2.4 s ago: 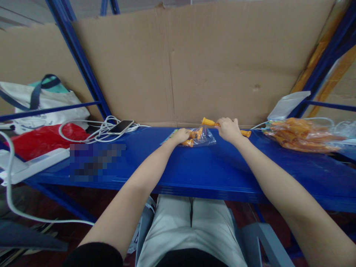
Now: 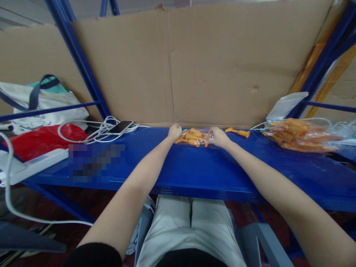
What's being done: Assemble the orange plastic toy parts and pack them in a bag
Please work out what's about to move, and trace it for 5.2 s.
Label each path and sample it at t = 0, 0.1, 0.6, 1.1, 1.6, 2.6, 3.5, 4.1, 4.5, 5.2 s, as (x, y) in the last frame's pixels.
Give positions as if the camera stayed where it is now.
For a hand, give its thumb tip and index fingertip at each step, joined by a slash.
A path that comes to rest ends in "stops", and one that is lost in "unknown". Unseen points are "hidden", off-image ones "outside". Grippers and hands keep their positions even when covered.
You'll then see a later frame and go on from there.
clear plastic bag with colorful header: (193, 137) (193, 137) (194, 137) (193, 136) (186, 134) (194, 135) (198, 137) stops
orange plastic toy part: (238, 132) (238, 132) (238, 132) (239, 133) (233, 137) (217, 133) (208, 136) hidden hidden hidden
left hand: (178, 127)/(181, 129) (179, 127)/(181, 129) (183, 130)/(183, 130) (178, 130)/(177, 130) (171, 130)/(169, 129) (180, 130)/(178, 130) (188, 130)/(185, 133) (191, 130)/(186, 134) (189, 127)/(186, 134) (189, 125)/(186, 134)
right hand: (206, 138)/(207, 136) (206, 137)/(208, 138) (205, 139)/(203, 140) (226, 131)/(223, 129) (239, 123)/(239, 126) (220, 134)/(220, 134) (212, 136)/(212, 135) (210, 137)/(208, 137) (210, 137)/(208, 132) (206, 139)/(207, 137)

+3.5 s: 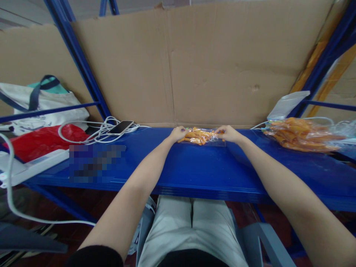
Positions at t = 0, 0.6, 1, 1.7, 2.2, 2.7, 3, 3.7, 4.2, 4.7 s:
clear plastic bag with colorful header: (199, 136) (198, 136) (200, 136) (200, 136) (198, 137) (199, 137) (199, 137) (196, 145) (197, 145) (202, 147)
left hand: (188, 130)/(186, 132) (191, 129)/(187, 134) (190, 127)/(186, 134) (189, 125)/(186, 134) (190, 130)/(186, 133) (188, 130)/(191, 131) (189, 133)/(193, 129) (189, 129)/(189, 134) stops
right hand: (212, 136)/(213, 135) (211, 137)/(209, 136) (211, 136)/(209, 131) (206, 139)/(208, 137) (209, 139)/(209, 140) (210, 141)/(210, 143) (210, 122)/(212, 131) (214, 129)/(217, 128) (211, 135)/(212, 134) (213, 134)/(213, 133)

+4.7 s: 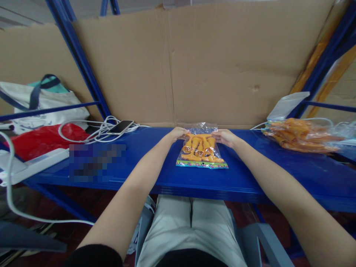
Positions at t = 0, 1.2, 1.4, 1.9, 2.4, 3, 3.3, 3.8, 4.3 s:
clear plastic bag with colorful header: (201, 147) (203, 152) (203, 151) (206, 146) (208, 146) (208, 147) (208, 147) (206, 151) (208, 155)
left hand: (190, 132)/(190, 134) (186, 140)/(190, 135) (186, 138)/(189, 136) (187, 136)/(193, 137) (200, 131)/(196, 137) (200, 134)/(200, 131) (201, 135)/(201, 137) (204, 135)/(208, 135) (210, 138)/(209, 144)
right hand: (213, 134)/(213, 133) (213, 140)/(216, 137) (214, 139)/(217, 137) (221, 136)/(216, 138) (222, 135)/(218, 138) (217, 137)/(211, 134) (218, 139)/(211, 139) (212, 135)/(209, 138) (217, 135)/(213, 139)

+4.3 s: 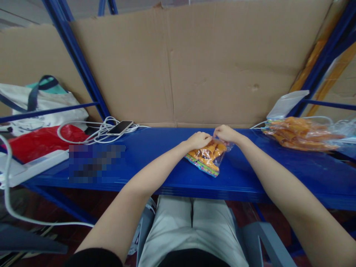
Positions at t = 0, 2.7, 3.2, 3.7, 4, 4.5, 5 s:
clear plastic bag with colorful header: (208, 155) hidden hidden (300, 122) stops
left hand: (210, 138)/(209, 143) (187, 126)/(190, 123) (192, 133)/(197, 128) (193, 136)/(198, 131) (190, 134)/(190, 128) (152, 133)/(143, 126) (149, 135)/(138, 129)

